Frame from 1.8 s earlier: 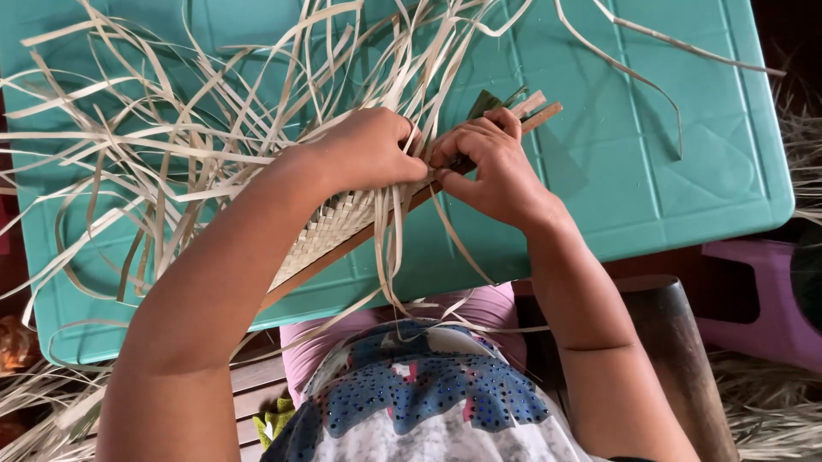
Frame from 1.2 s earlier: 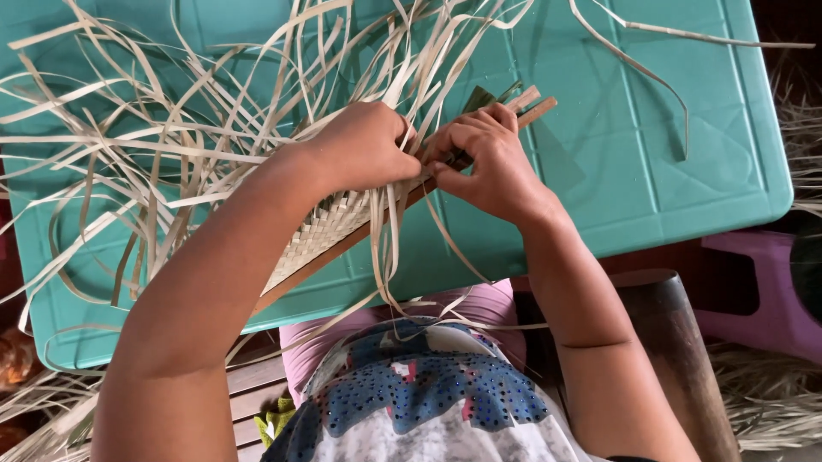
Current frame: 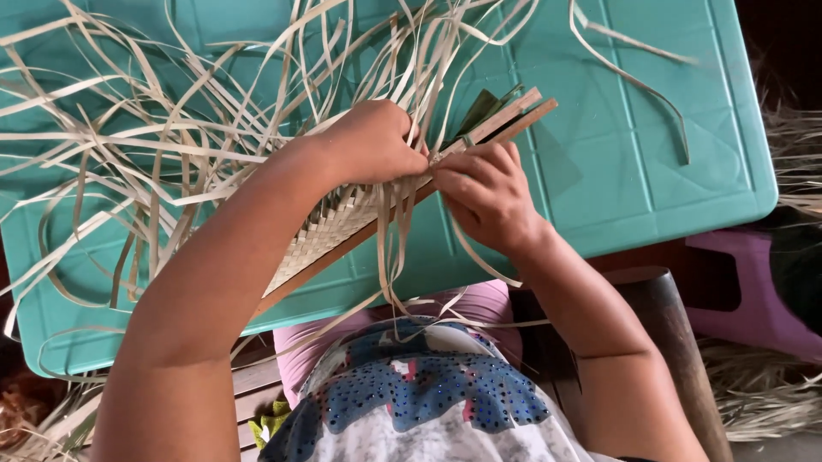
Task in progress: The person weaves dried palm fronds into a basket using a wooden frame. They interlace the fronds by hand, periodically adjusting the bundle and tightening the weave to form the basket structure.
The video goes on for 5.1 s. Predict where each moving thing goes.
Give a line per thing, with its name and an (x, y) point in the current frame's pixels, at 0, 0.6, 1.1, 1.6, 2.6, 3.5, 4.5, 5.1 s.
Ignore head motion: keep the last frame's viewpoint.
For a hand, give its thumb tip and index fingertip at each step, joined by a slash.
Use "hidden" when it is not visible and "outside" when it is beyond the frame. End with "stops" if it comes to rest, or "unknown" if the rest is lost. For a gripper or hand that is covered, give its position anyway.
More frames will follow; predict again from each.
woven palm frond panel on wooden frame: (353, 213) (350, 214) (351, 219) (351, 215) (332, 230) (334, 224) (339, 220) (341, 220)
long dried palm strip: (465, 244) (485, 220) (651, 121) (622, 94) (565, 42) stops
left hand: (425, 162)/(378, 167) (416, 164)/(382, 175) (426, 167)/(407, 175) (424, 165)/(411, 172) (375, 159)/(373, 169) (372, 162)/(377, 166) (393, 163)/(385, 173) (379, 161)/(374, 175)
right hand: (442, 179)/(431, 185) (443, 148)/(441, 144) (579, 19)/(563, 17) (622, 43)/(598, 39) (420, 161)/(421, 159) (418, 167)/(418, 161) (419, 165)/(438, 161) (419, 160)/(435, 161)

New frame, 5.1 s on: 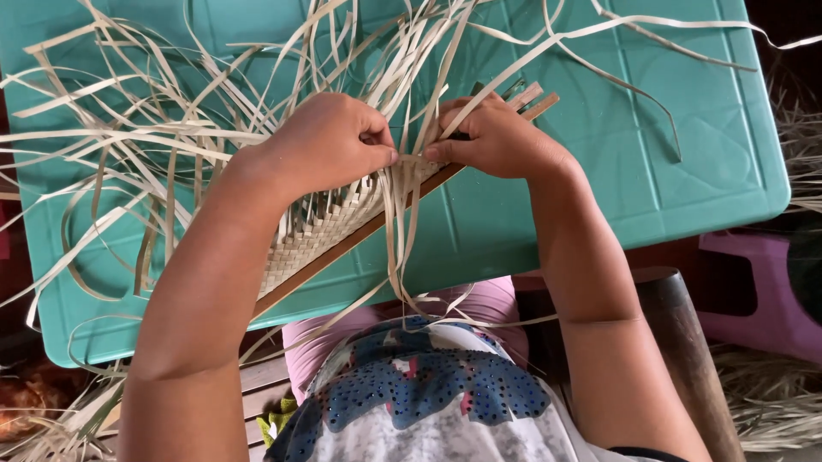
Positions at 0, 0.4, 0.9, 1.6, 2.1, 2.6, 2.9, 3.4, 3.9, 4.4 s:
left hand: (384, 155)/(380, 168) (379, 158)/(382, 172) (383, 159)/(381, 167) (393, 159)/(390, 162) (389, 157)/(363, 176) (395, 155)/(385, 173) (396, 160)/(383, 176) (403, 157)/(402, 163) (406, 161)/(403, 168) (402, 163)/(391, 176)
right hand: (423, 154)/(439, 156) (426, 162)/(435, 155) (441, 126)/(443, 130) (402, 146)/(412, 135) (385, 196)/(393, 191) (437, 237)/(438, 231) (413, 196)/(412, 205) (442, 132)/(437, 154) (436, 126)/(440, 128) (399, 197)/(427, 196)

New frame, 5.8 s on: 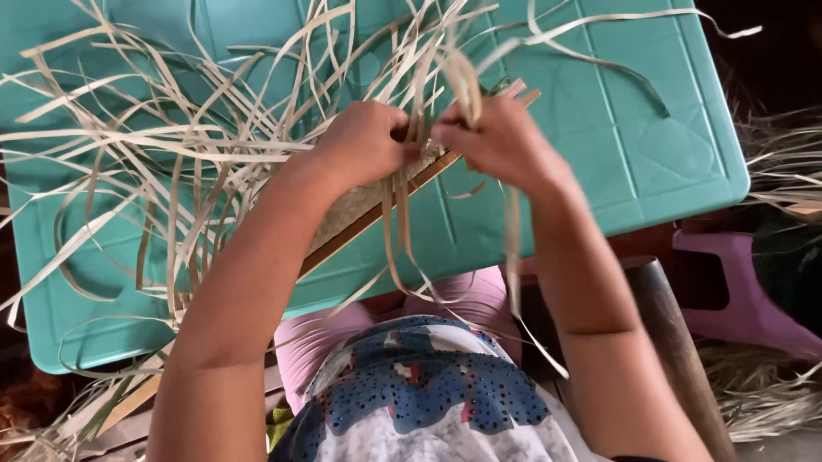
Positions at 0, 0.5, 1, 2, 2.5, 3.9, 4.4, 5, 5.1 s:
dried palm strip: hidden hidden hidden hidden (491, 161) (459, 229) stops
left hand: (421, 153)/(388, 158) (414, 145)/(377, 147) (416, 145)/(408, 162) (431, 143)/(403, 138) (430, 143)/(421, 148) outside (423, 152)/(394, 156) stops
right hand: (441, 135)/(440, 134) (414, 173)/(426, 176) (427, 151)/(435, 113) unknown

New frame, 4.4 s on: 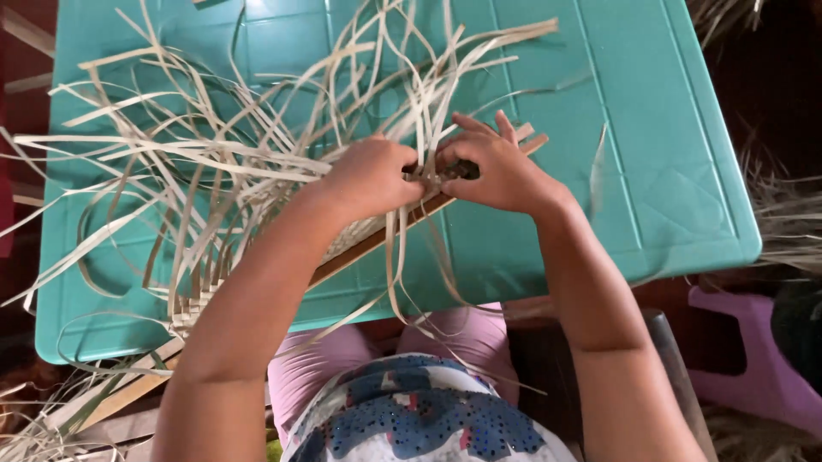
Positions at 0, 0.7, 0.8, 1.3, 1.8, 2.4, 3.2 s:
left hand: (424, 186)/(397, 188) (418, 183)/(387, 188) (423, 183)/(393, 188) (435, 143)/(428, 139) (453, 155)/(451, 151) (382, 163)/(371, 168) (319, 92)/(269, 47)
right hand: (438, 193)/(440, 167) (429, 180)/(444, 170) (428, 179)/(445, 168) (430, 183)/(449, 172) (431, 178)/(448, 171) (430, 182)/(436, 177) (435, 175)/(441, 182)

